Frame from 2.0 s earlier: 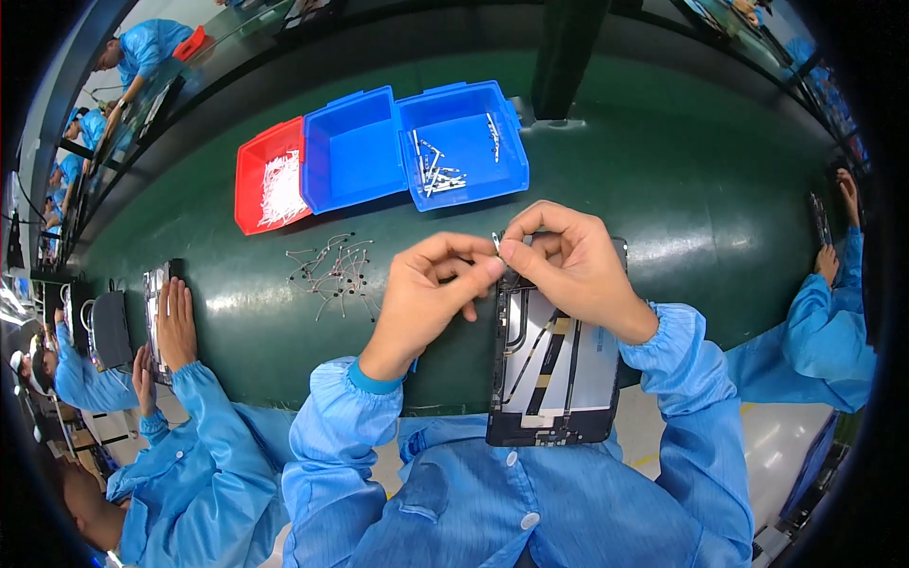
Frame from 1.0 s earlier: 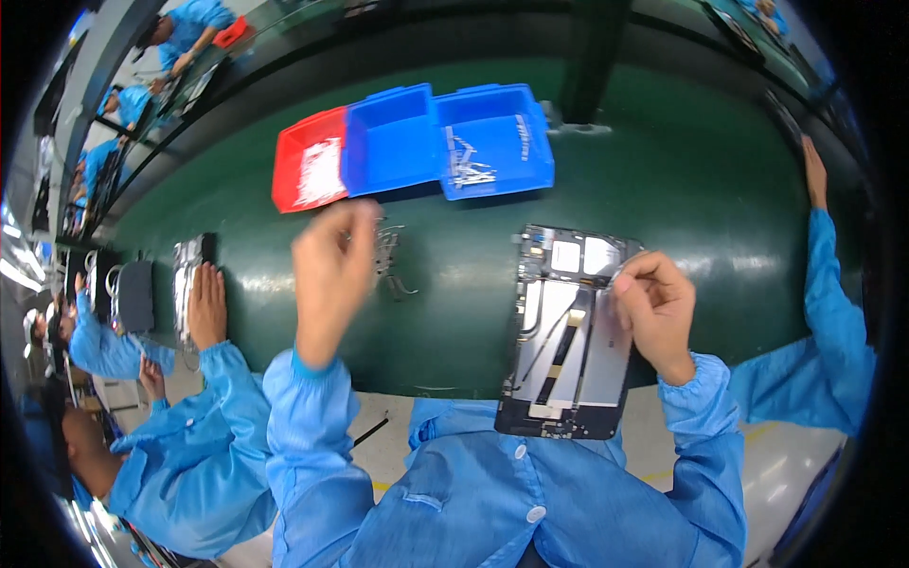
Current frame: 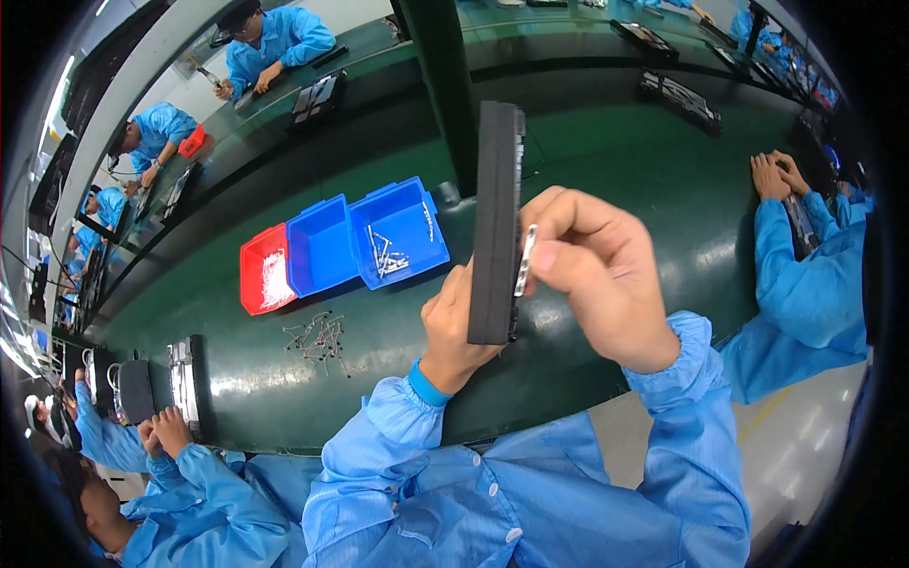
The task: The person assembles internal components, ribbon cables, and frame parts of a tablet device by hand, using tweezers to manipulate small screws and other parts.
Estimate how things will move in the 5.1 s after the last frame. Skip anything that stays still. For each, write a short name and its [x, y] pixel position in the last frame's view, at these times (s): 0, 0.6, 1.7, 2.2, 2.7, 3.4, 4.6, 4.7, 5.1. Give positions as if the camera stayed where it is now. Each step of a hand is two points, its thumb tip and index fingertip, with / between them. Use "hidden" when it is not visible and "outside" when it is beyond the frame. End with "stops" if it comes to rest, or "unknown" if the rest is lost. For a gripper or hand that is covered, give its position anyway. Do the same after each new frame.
open black tablet assembly: [497, 223] [483, 221] [494, 231] [498, 230] [502, 224] [508, 215] [493, 117] stops
open black tablet assembly: [679, 99] [679, 99] [679, 99] [679, 99] [679, 99] [679, 99] [679, 99] [596, 96] [565, 93]
small silver button strip: [525, 260] [506, 270] [515, 283] [517, 284] [515, 276] [527, 266] hidden hidden hidden
left hand: [511, 293]/[504, 264] [508, 287]/[493, 258] [505, 294]/[489, 249] [509, 292]/[485, 245] [509, 289]/[478, 238] [510, 294]/[478, 236] [520, 314]/[513, 299] [524, 314]/[518, 300] [533, 320]/[531, 301]
right hand: [534, 256]/[534, 256] [513, 271]/[515, 267] [522, 283]/[525, 282] [523, 259]/[520, 258] [520, 276]/[513, 221] [539, 286]/[538, 205] [583, 130]/[591, 123] [623, 130]/[642, 126] [618, 109]/[624, 119]

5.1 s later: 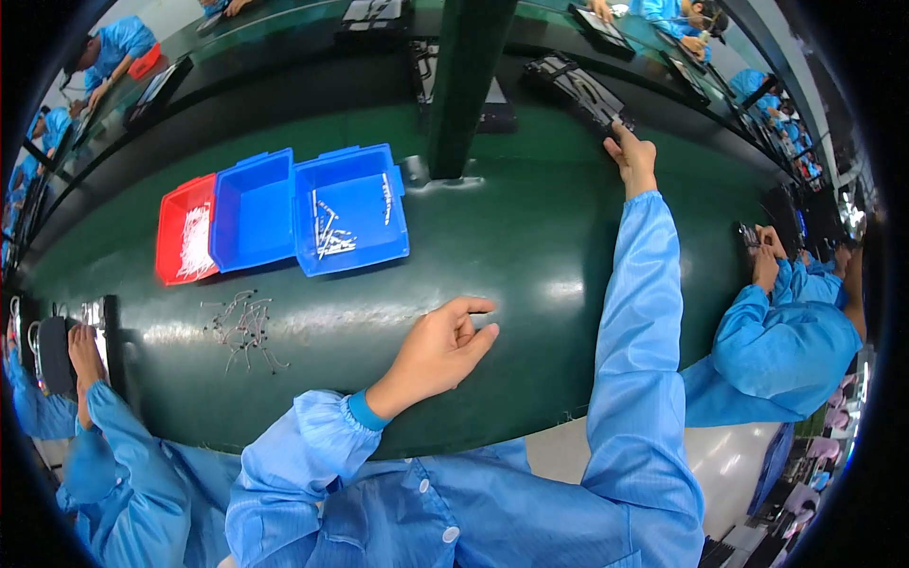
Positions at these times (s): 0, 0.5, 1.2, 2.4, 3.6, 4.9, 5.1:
open black tablet assembly: [579, 92] [565, 111] [539, 313] [469, 393] [463, 400] stops
thin wire with black microphone: hidden [272, 359] [283, 363] [444, 355] [418, 357] [405, 356] [409, 356]
left hand: [492, 331]/[491, 308] [457, 350]/[454, 325] [274, 376]/[273, 360] [429, 368]/[437, 357] [386, 354]/[388, 335] [394, 359]/[391, 356] [398, 358]/[392, 356]
right hand: [616, 123]/[618, 133] [607, 138]/[596, 138] [564, 429]/[563, 457] [492, 322]/[501, 291] [428, 368]/[429, 359] stops

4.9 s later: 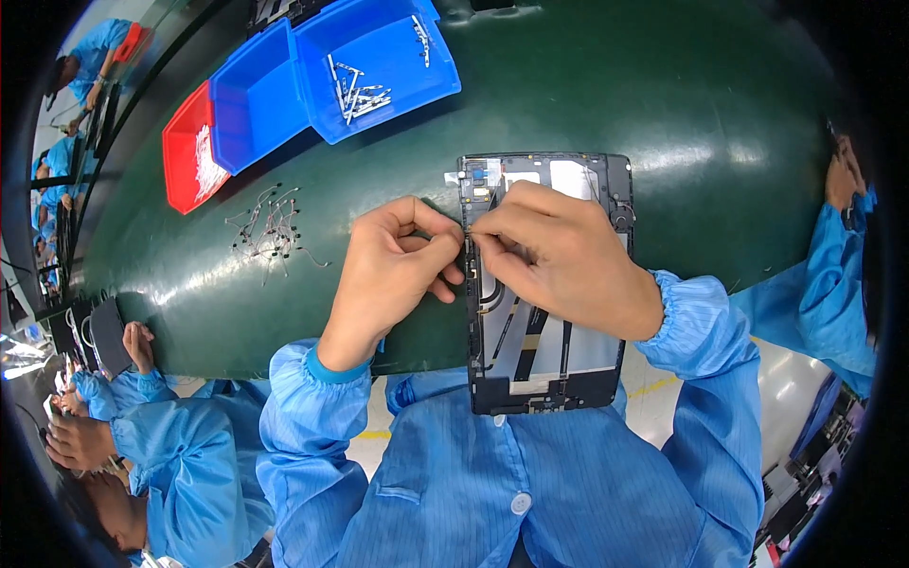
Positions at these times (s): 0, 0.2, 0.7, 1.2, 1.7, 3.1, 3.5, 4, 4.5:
open black tablet assembly: [547, 287] [547, 287] [547, 287] [547, 287] [547, 287] [547, 287] [547, 287] [547, 287] [548, 76]
small silver button strip: hidden hidden hidden hidden [384, 73] [428, 202] [550, 134] [584, 245] [772, 160]
thin wire with black microphone: [469, 233] [474, 232] [487, 226] hidden hidden hidden hidden hidden hidden
white backing paper strip: hidden hidden hidden hidden hidden [416, 201] [163, 159] hidden hidden
left hand: [457, 239]/[452, 235] [461, 237]/[454, 235] [481, 231]/[467, 220] [464, 206]/[455, 199] [398, 160]/[398, 163] [406, 179]/[427, 194] [151, 163]/[163, 162] [473, 303]/[456, 249] [579, 175]/[570, 176]
right hand: [493, 249]/[494, 240] [498, 248]/[499, 236] [523, 200]/[527, 191] [398, 86]/[394, 82] [384, 72]/[384, 66] [450, 204]/[447, 193] [558, 137]/[556, 135] [593, 242]/[601, 241] [788, 156]/[767, 158]

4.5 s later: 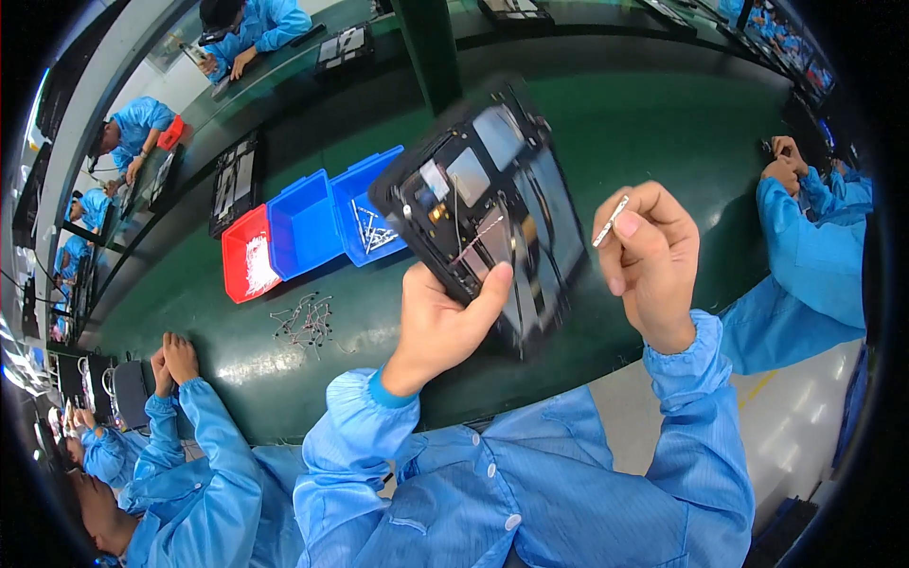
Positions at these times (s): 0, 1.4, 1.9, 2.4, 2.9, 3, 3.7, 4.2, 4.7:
open black tablet assembly: [486, 216] [475, 193] [484, 193] [484, 192] [480, 185] [481, 187] [485, 192] [581, 226] [519, 79]
small silver button strip: [611, 222] [503, 250] [512, 253] [513, 252] [509, 244] [508, 243] [517, 252] hidden hidden
left hand: [504, 272]/[502, 274] [501, 268]/[481, 225] [502, 268]/[483, 217] [504, 264]/[478, 213] [499, 263]/[471, 208] [499, 263]/[469, 207] [499, 266]/[476, 217] [551, 304]/[531, 280] [332, 317]/[328, 310]
right hand: [619, 214]/[610, 222] [508, 248]/[515, 247] [520, 246]/[525, 246] [517, 221]/[518, 217] [520, 242]/[527, 194] [518, 244]/[531, 196] [621, 196]/[613, 150] [664, 266]/[645, 260] [567, 102]/[559, 105]

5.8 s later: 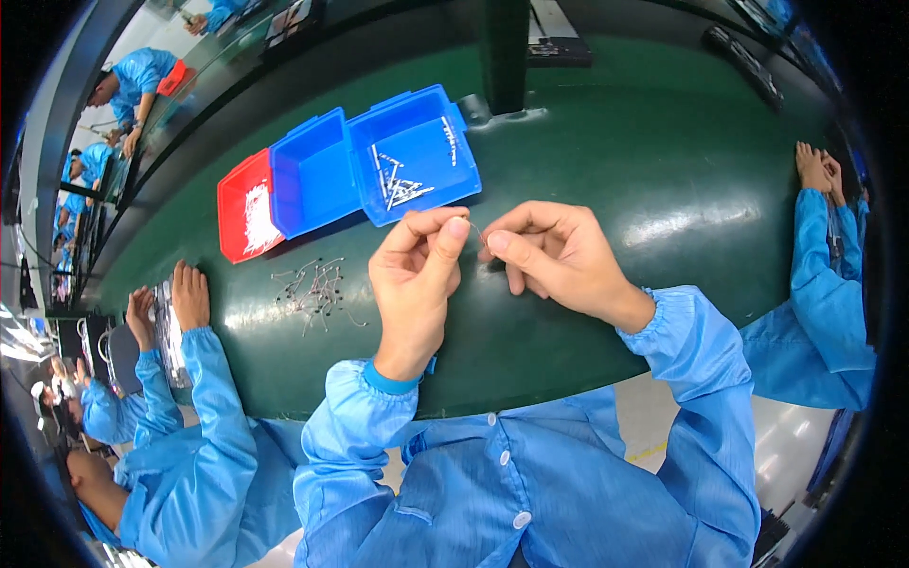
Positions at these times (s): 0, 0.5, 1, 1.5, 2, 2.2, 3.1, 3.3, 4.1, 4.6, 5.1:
open black tablet assembly: [744, 64] [744, 64] [744, 64] [744, 64] [744, 64] [744, 64] [744, 64] [744, 64] [698, 25] [667, 19] [654, 14]
thin wire with black microphone: [473, 223] [485, 230] [477, 234] [491, 242] [503, 248] [500, 246] [518, 258] [550, 266] [554, 278] [563, 272] [569, 274]
left hand: [455, 225]/[459, 219] [467, 229]/[469, 220] [453, 221]/[461, 218] [477, 243]/[483, 231] [493, 254]/[494, 235] [491, 254]/[493, 232] [495, 261]/[498, 247] [522, 270]/[524, 255] [530, 284]/[534, 270] [538, 278]/[540, 264] [546, 276]/[547, 265]
right hand: [500, 240]/[488, 239] [504, 241]/[494, 245] [508, 246]/[498, 239] [507, 252]/[500, 236] [514, 255]/[516, 246] [512, 256]/[515, 247] [631, 156]/[631, 153] [732, 112]/[739, 106] [714, 62]/[718, 77] [690, 45]/[687, 59] [646, 60]/[688, 44]

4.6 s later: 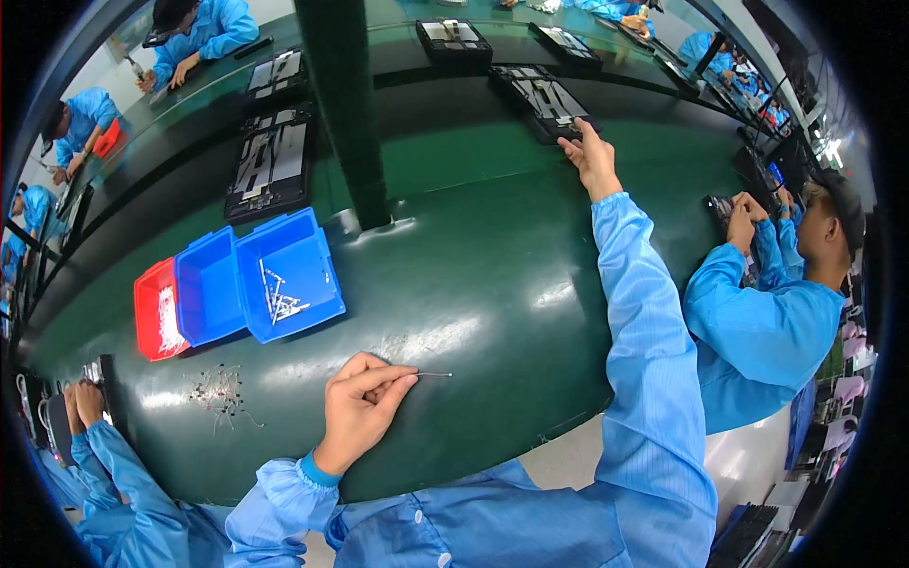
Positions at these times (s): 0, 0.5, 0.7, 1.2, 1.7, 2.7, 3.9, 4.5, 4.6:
open black tablet assembly: [544, 101] [531, 99] [521, 105] [486, 313] [480, 365] [435, 418] [427, 425] stops
thin wire with black microphone: [433, 373] [439, 375] [442, 375] [446, 383] [470, 353] [441, 404] [359, 403] [360, 391] [360, 391]
left hand: [409, 381]/[410, 369] [418, 379]/[418, 369] [419, 380]/[419, 371] [421, 386]/[423, 375] [451, 363]/[450, 349] [425, 419]/[422, 406] [349, 412]/[342, 389] [351, 395]/[351, 395] [351, 394]/[351, 396]
right hand: [576, 119]/[575, 132] [528, 143]/[576, 116] [524, 142]/[573, 119] [508, 408]/[562, 332] [525, 295]/[541, 270] [492, 317]/[492, 309] [380, 411]/[378, 401] [382, 399]/[380, 392] [383, 398]/[380, 392]

